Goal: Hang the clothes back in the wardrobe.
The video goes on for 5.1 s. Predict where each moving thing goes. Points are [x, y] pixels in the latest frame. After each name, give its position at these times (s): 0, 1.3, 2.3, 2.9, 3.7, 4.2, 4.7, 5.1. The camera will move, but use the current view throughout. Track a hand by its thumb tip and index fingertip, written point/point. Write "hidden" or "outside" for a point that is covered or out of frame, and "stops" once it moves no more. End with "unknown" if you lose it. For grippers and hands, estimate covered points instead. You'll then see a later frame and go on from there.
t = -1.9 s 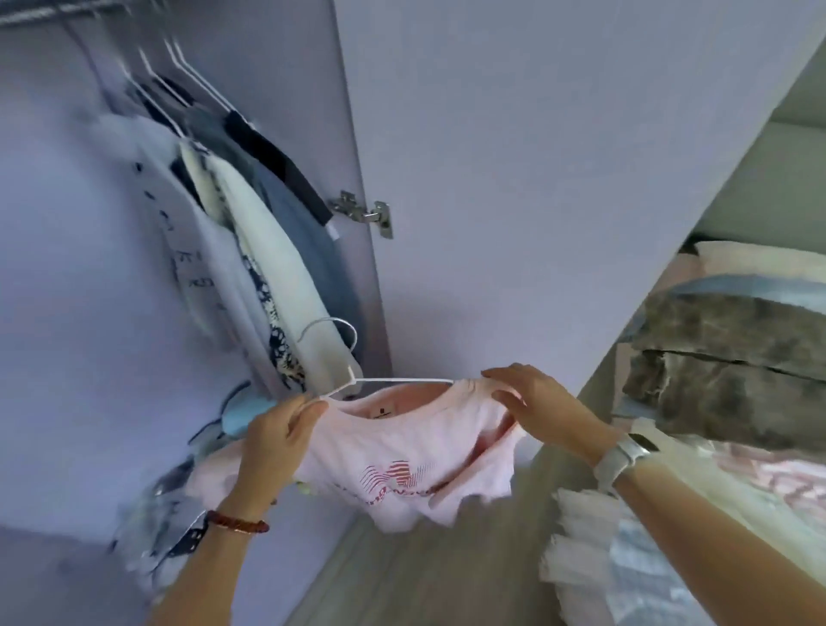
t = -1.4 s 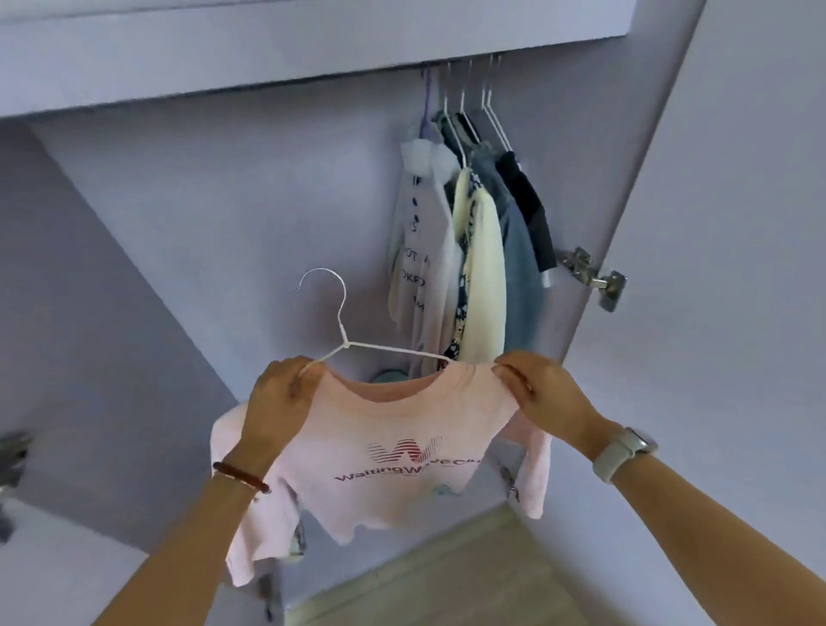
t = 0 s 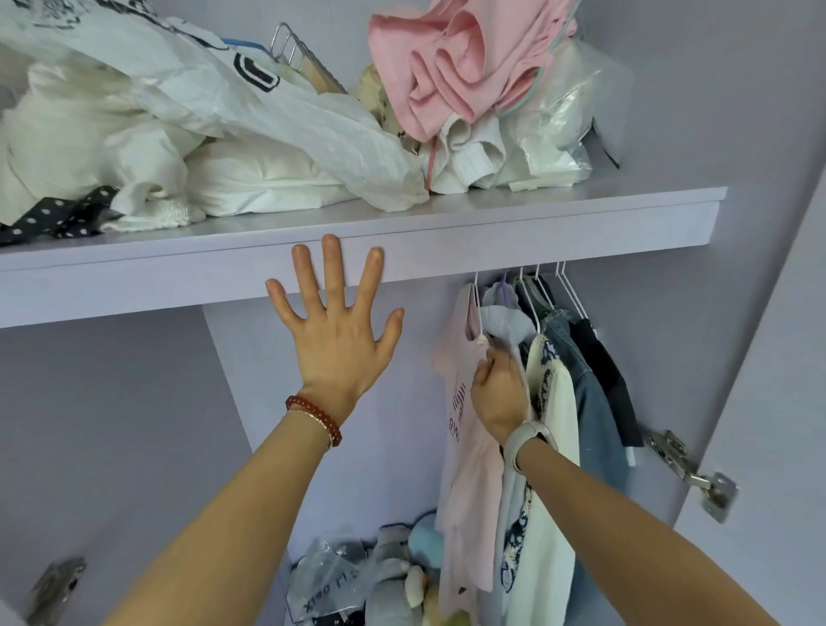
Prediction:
pink printed T-shirt on hanger: [467, 458] hidden hidden hidden [512, 606] stops

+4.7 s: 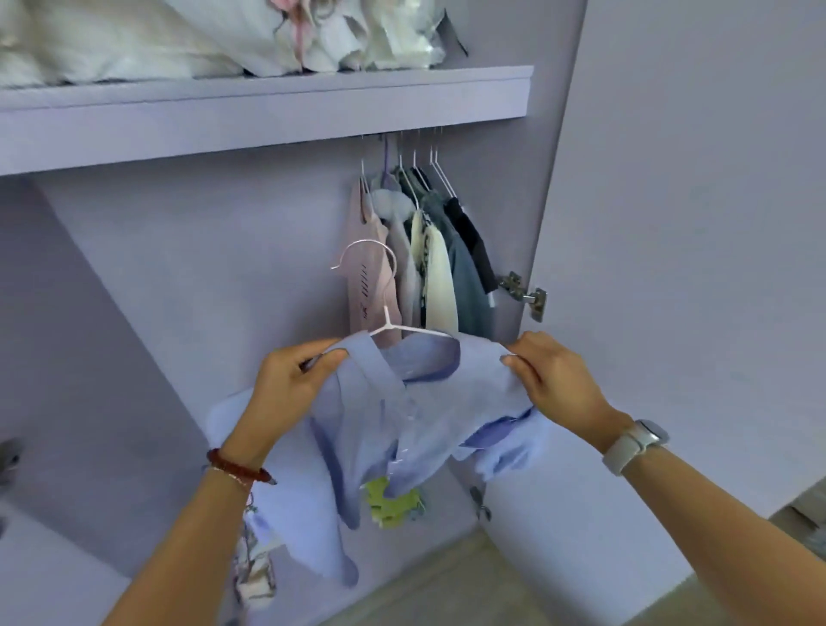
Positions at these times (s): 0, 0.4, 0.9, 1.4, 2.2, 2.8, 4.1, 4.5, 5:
lavender button-up shirt on hanger: [394, 426] [391, 464] [437, 468] [396, 432] [313, 333] [353, 236] stops
left hand: [339, 350]/[347, 339] [275, 385]/[271, 369] [265, 379]/[274, 377] [285, 323]/[250, 292] [259, 182]/[220, 120] [263, 193]/[230, 127] unknown
right hand: [505, 351]/[505, 356] [516, 331]/[516, 334] [529, 352]/[528, 355] [451, 322]/[451, 332] [362, 226]/[368, 219] [367, 253]/[372, 222] unknown

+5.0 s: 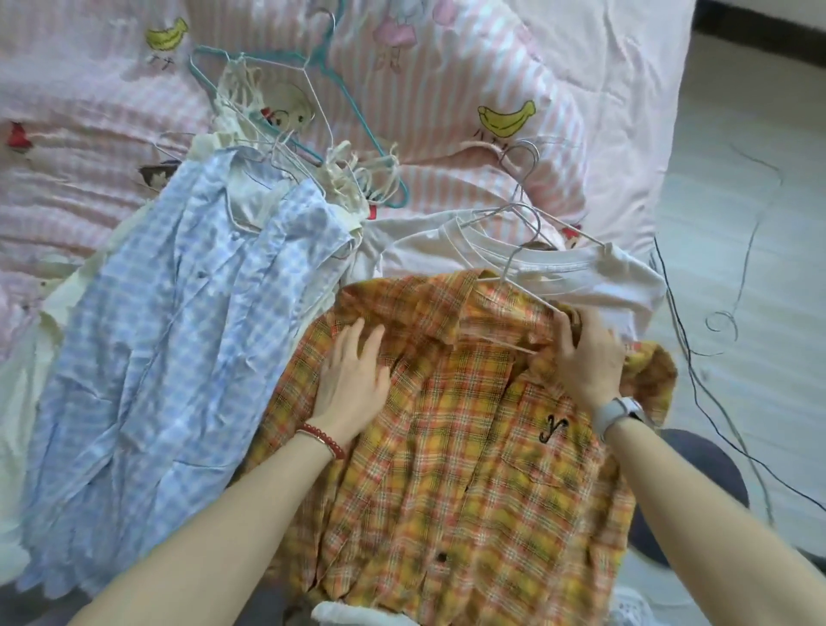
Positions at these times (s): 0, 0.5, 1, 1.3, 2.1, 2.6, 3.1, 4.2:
orange plaid shirt on hanger: [465, 452] [469, 511] outside outside outside hidden hidden hidden
left hand: [383, 361]/[375, 319] [358, 392]/[356, 391] outside unknown
right hand: [559, 311]/[566, 322] [530, 346]/[541, 355] outside outside unknown

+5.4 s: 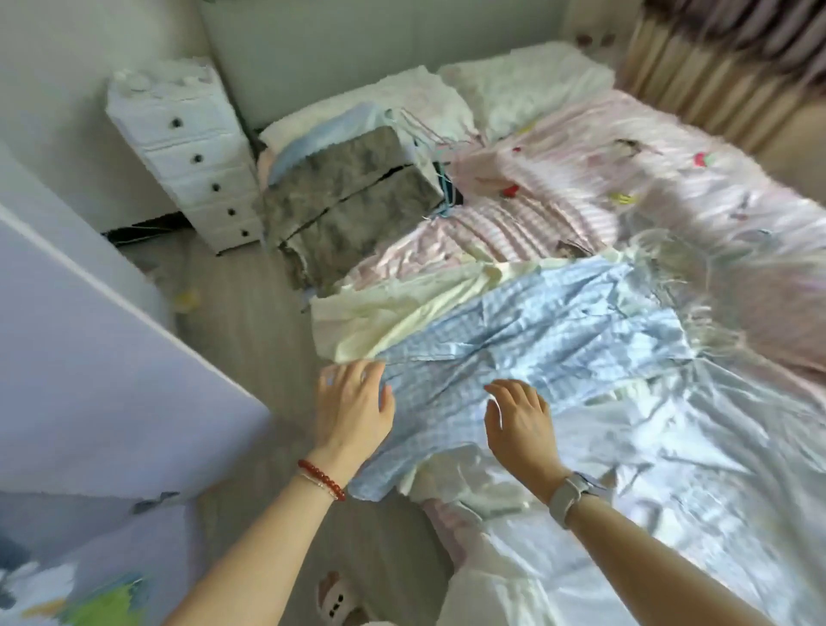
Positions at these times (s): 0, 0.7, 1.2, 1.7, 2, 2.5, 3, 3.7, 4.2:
white sequined shirt on hanger: [671, 497] [671, 497] [711, 543] [731, 551] [632, 530] [391, 496] [118, 601] outside outside
left hand: [383, 400]/[381, 375] [665, 431]/[666, 407] [675, 423]/[663, 374] [756, 413]/[738, 411] [587, 346]/[578, 353] [204, 407]/[212, 409] outside unknown
right hand: [492, 410]/[486, 394] outside outside outside [735, 391]/[725, 402] [352, 328]/[370, 336] outside outside unknown

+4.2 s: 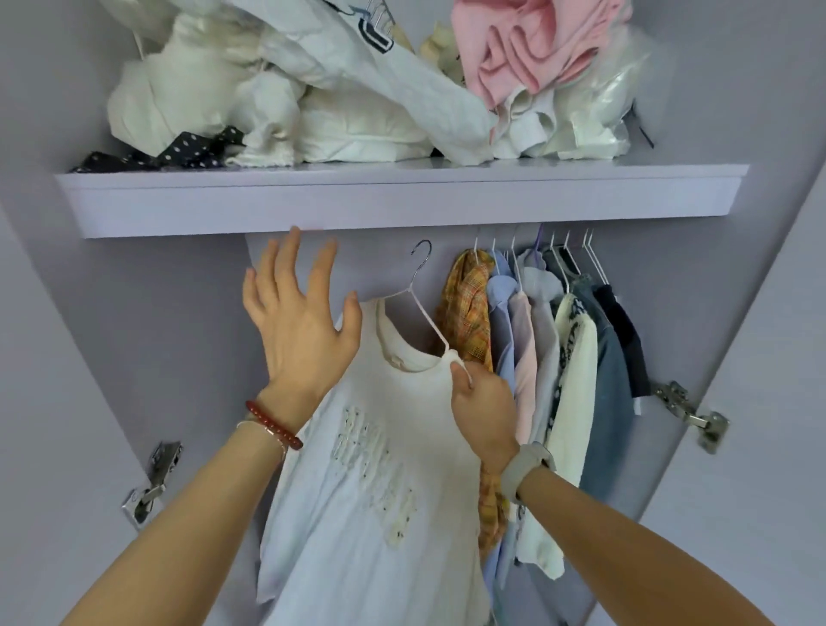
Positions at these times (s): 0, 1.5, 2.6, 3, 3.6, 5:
white sequined shirt on hanger: [381, 490] [501, 528] stops
left hand: [348, 290]/[330, 244] outside unknown
right hand: [458, 360]/[462, 391] outside unknown

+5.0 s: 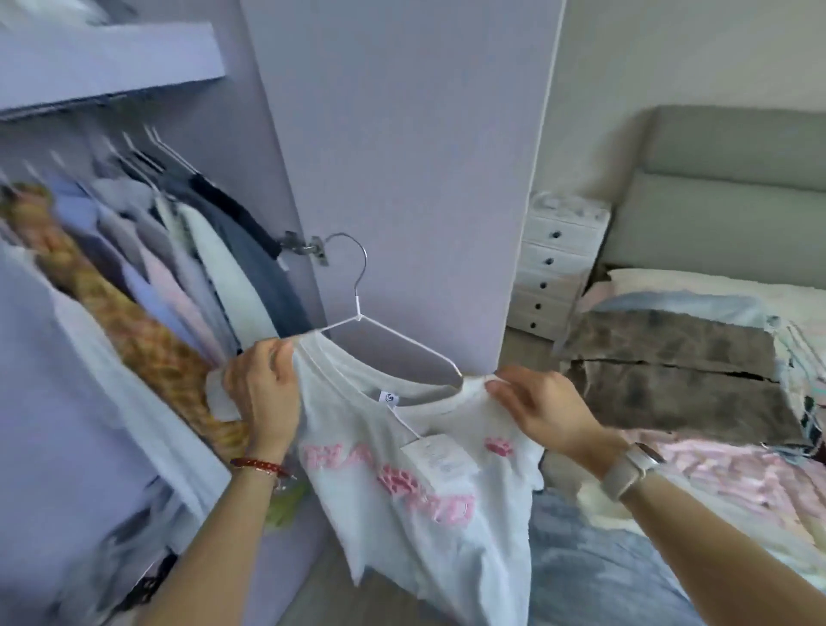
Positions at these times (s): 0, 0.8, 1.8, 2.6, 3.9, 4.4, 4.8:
white T-shirt with pink paw print on hanger: [419, 490] [189, 521] [69, 386] [53, 356] hidden hidden hidden
left hand: [280, 344]/[284, 350] outside outside [118, 320]/[100, 292] [720, 373]/[725, 357] [720, 399]/[720, 365] [711, 409]/[707, 378]
right hand: [490, 379]/[494, 386] [181, 344]/[200, 360] outside [211, 318]/[196, 297] outside [781, 407]/[801, 423] [777, 413]/[786, 428]

